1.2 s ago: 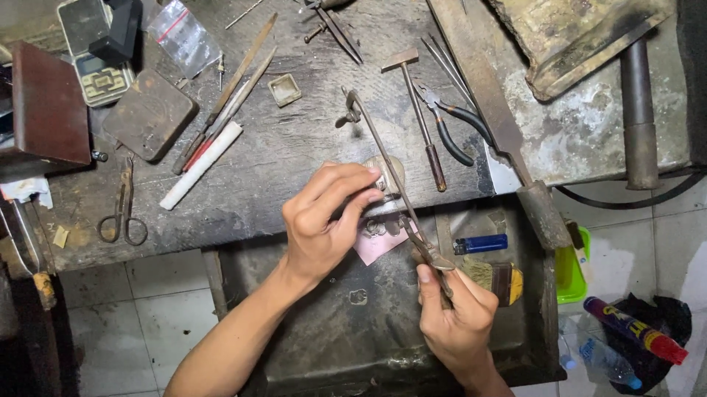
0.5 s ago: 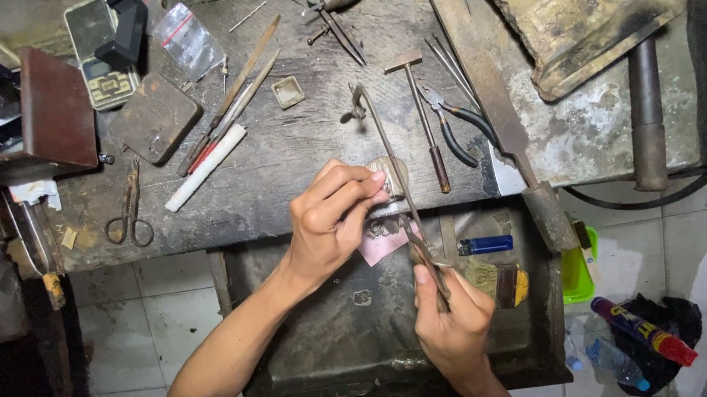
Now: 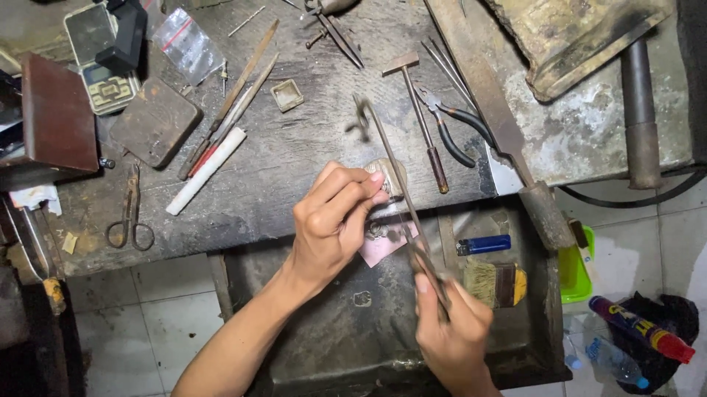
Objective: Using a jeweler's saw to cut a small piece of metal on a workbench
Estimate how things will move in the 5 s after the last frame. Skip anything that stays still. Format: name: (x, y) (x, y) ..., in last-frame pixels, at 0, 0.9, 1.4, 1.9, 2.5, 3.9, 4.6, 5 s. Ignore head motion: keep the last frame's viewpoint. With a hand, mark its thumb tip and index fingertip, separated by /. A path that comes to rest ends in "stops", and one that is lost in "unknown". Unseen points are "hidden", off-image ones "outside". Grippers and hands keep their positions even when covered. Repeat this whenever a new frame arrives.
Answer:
jeweler's saw: (410, 207) (428, 240) (417, 218) (415, 217) (414, 205) (421, 227) (432, 237) (428, 234)
left hand: (378, 187)/(381, 195) (381, 188)/(380, 196) (382, 188)/(382, 195) (383, 190)/(381, 190) (384, 191)/(381, 182) stops
right hand: (419, 281)/(416, 279) (445, 306)/(440, 288) (427, 288)/(427, 263) (422, 286)/(419, 280) (425, 276)/(420, 271) (438, 286)/(442, 269) (455, 299)/(456, 306) (450, 297)/(448, 294)

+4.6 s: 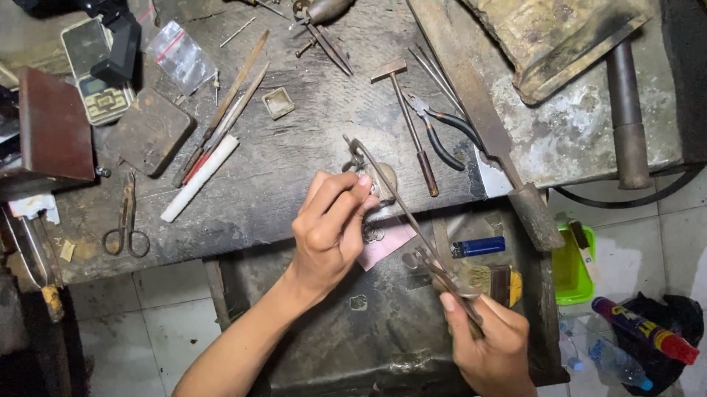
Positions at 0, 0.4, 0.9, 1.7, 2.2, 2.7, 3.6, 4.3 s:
jeweler's saw: (424, 240) (420, 237) (420, 235) (418, 229) (427, 228) (407, 210) (400, 208) (413, 223)
right hand: (447, 302)/(449, 309) (442, 300)/(440, 297) (441, 292)/(436, 280) (440, 283)/(438, 261) (446, 291)/(444, 280) (428, 273)/(428, 270) (427, 264)/(427, 250) (435, 276)/(436, 263)

